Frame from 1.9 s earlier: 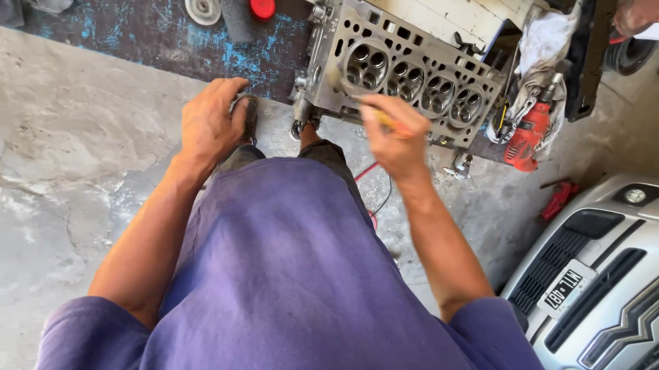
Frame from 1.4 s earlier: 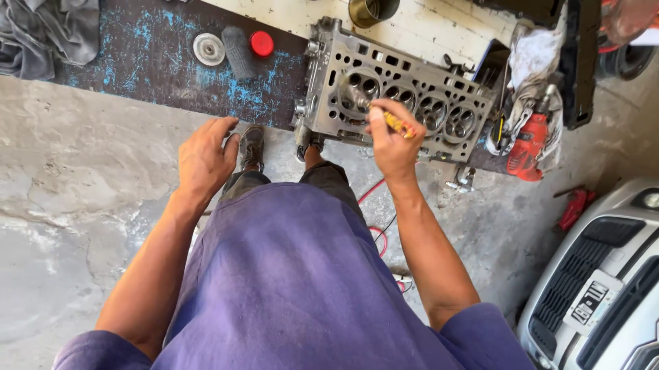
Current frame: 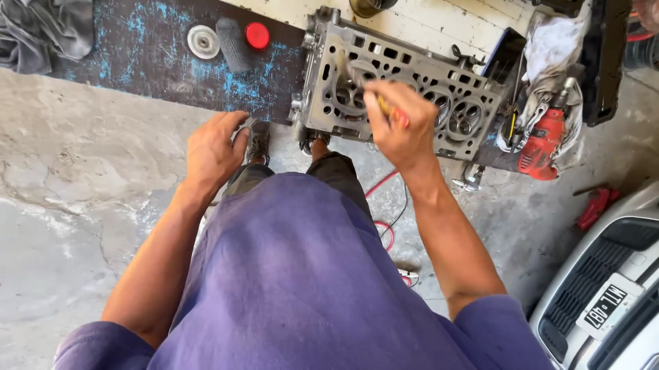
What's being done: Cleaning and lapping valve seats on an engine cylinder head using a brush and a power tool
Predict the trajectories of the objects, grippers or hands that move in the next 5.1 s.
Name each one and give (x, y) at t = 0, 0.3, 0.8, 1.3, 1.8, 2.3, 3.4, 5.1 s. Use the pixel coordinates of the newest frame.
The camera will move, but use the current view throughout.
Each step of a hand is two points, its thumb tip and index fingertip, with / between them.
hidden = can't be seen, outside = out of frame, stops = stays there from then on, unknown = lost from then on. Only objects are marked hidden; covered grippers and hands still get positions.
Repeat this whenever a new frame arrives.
paintbrush with red and yellow handle: (371, 92) (374, 88) (388, 108) (395, 100) (373, 78) (393, 99) (430, 131) (525, 67)
left hand: (245, 130)/(246, 117) (246, 131)/(246, 118) (247, 130)/(248, 118) (248, 134)/(249, 122) (242, 138)/(243, 127) (253, 131)/(255, 119) (269, 128)/(273, 119) unknown
right hand: (363, 100)/(361, 96) (370, 92)/(367, 88) (380, 111)/(377, 108) (386, 98)/(381, 96) (368, 82)/(362, 80) (390, 100)/(383, 102) (419, 130)/(419, 122) (538, 66)/(537, 82)

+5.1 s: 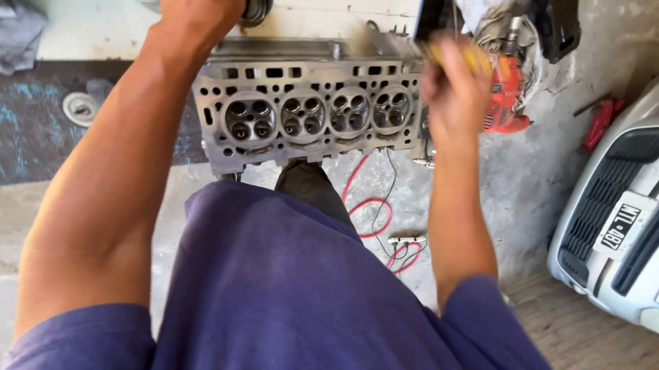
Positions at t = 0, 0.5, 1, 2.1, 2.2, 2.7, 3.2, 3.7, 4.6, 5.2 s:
paintbrush with red and yellow handle: (424, 49) (389, 139) (400, 134) (435, 133) (431, 126) (384, 142) (334, 136) (312, 143) (258, 141) outside
small brass-colored metal pot: hidden (253, 11) (253, 11) (253, 11) (253, 11) (253, 11) (253, 11) (253, 11) (253, 11) outside
right hand: (438, 46)/(443, 62) (391, 141)/(390, 134) (400, 129)/(396, 126) (428, 129)/(426, 124) (425, 128)/(425, 123) (376, 141)/(372, 135) (326, 138)/(322, 134) (303, 143)/(298, 139) (247, 147)/(240, 143) (256, 25)/outside

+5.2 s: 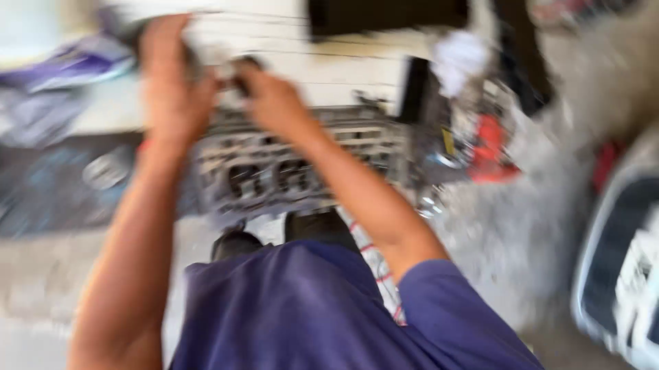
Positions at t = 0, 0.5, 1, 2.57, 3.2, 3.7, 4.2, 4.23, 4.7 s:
paintbrush with red and yellow handle: (235, 80) (205, 96) stops
red electric drill with wire brush: (490, 146) (490, 146) (486, 144) (578, 200) (520, 253) (457, 312) (442, 291) (442, 296) (428, 275)
small brass-colored metal pot: (244, 74) (247, 87) stops
left hand: (211, 70)/(192, 22) (220, 60)/(204, 58) (226, 188)/(217, 171) (409, 264)/(409, 251) (500, 287)/(485, 264) (486, 261)/(471, 257) (450, 235)/(437, 239) (449, 234)/(435, 239) (444, 218)/(424, 221)
right hand: (254, 103)/(238, 68) (466, 132)/(468, 131) (477, 161)/(518, 142) (554, 209)/(609, 203) unknown

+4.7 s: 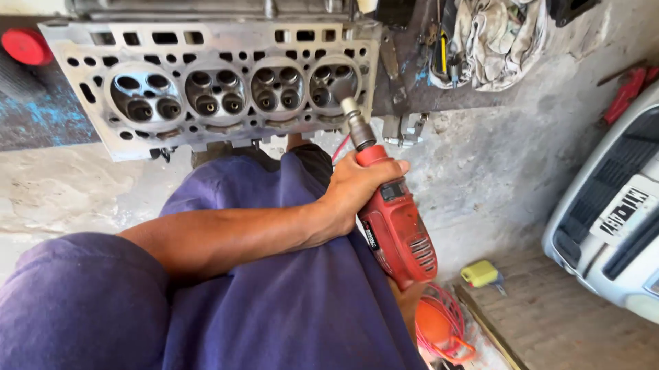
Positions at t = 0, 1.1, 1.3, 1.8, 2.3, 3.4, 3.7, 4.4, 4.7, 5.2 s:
red electric drill with wire brush: (394, 216) (442, 185) (452, 173) (456, 162) (448, 166) (435, 175) (446, 194) (430, 177) (430, 174) (444, 192)
left hand: (405, 166)/(383, 165) (423, 120)/(418, 139) (427, 106)/(426, 128) (430, 98)/(423, 127) (425, 102)/(422, 131) (419, 102)/(421, 128) (431, 116)/(432, 138) (411, 109)/(410, 135) (410, 103)/(411, 132) (428, 114)/(429, 136)
right hand: (391, 277)/(412, 271) (449, 244)/(436, 231) (461, 235)/(445, 222) (468, 223)/(450, 225) (452, 232)/(438, 242) (429, 245)/(417, 248) (429, 273)/(420, 264) (421, 241)/(410, 253) (421, 243)/(409, 251) (425, 268)/(420, 259)

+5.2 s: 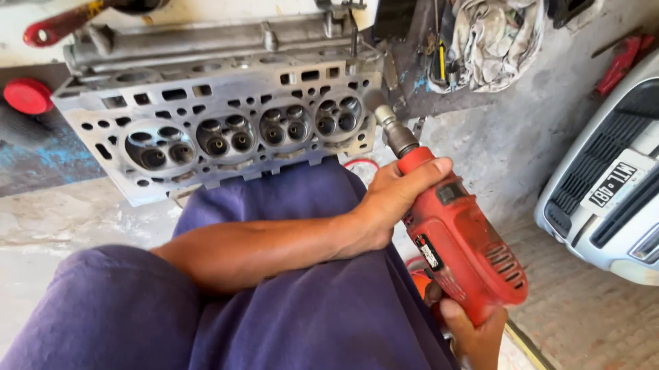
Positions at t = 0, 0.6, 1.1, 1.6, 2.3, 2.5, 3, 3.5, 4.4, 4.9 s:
red electric drill with wire brush: (459, 231) (419, 231) (369, 240) (355, 242) (355, 247) (354, 250) (357, 246) (367, 241) (383, 235) (394, 233)
left hand: (444, 164)/(443, 178) (406, 165)/(407, 179) (379, 187)/(371, 188) (360, 191)/(351, 196) (359, 183)/(354, 188) (357, 184)/(353, 190) (356, 185)/(352, 194) (377, 184)/(369, 189) (389, 180)/(380, 186) (397, 174)/(388, 179)
right hand: (443, 300)/(437, 285) (412, 288)/(420, 268) (372, 283)/(395, 252) (364, 285)/(379, 256) (365, 289)/(378, 254) (362, 293)/(373, 262) (363, 295)/(381, 259) (367, 288)/(391, 255) (387, 288)/(408, 253) (400, 284)/(416, 251)

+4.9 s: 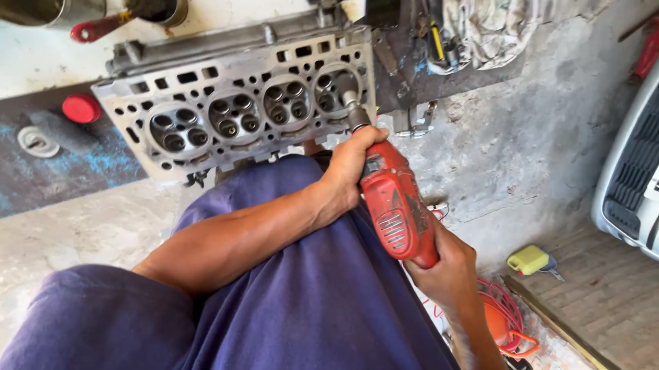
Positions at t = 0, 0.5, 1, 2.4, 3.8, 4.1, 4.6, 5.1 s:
red electric drill with wire brush: (392, 195) (388, 213) (335, 219) (331, 228) (381, 197) (377, 196) (368, 191) (339, 205)
left hand: (385, 134)/(379, 143) (377, 147)/(373, 159) (330, 158)/(326, 166) (322, 165)/(319, 171) (351, 130)/(350, 139) (342, 121)/(343, 136) (326, 116)/(330, 133) (304, 127)/(310, 142)
right hand: (407, 249)/(416, 211) (407, 262)/(418, 222) (354, 267)/(364, 228) (348, 272)/(356, 237) (389, 257)/(401, 244) (385, 256)/(398, 242) (382, 259)/(395, 245) (355, 268)/(368, 247)

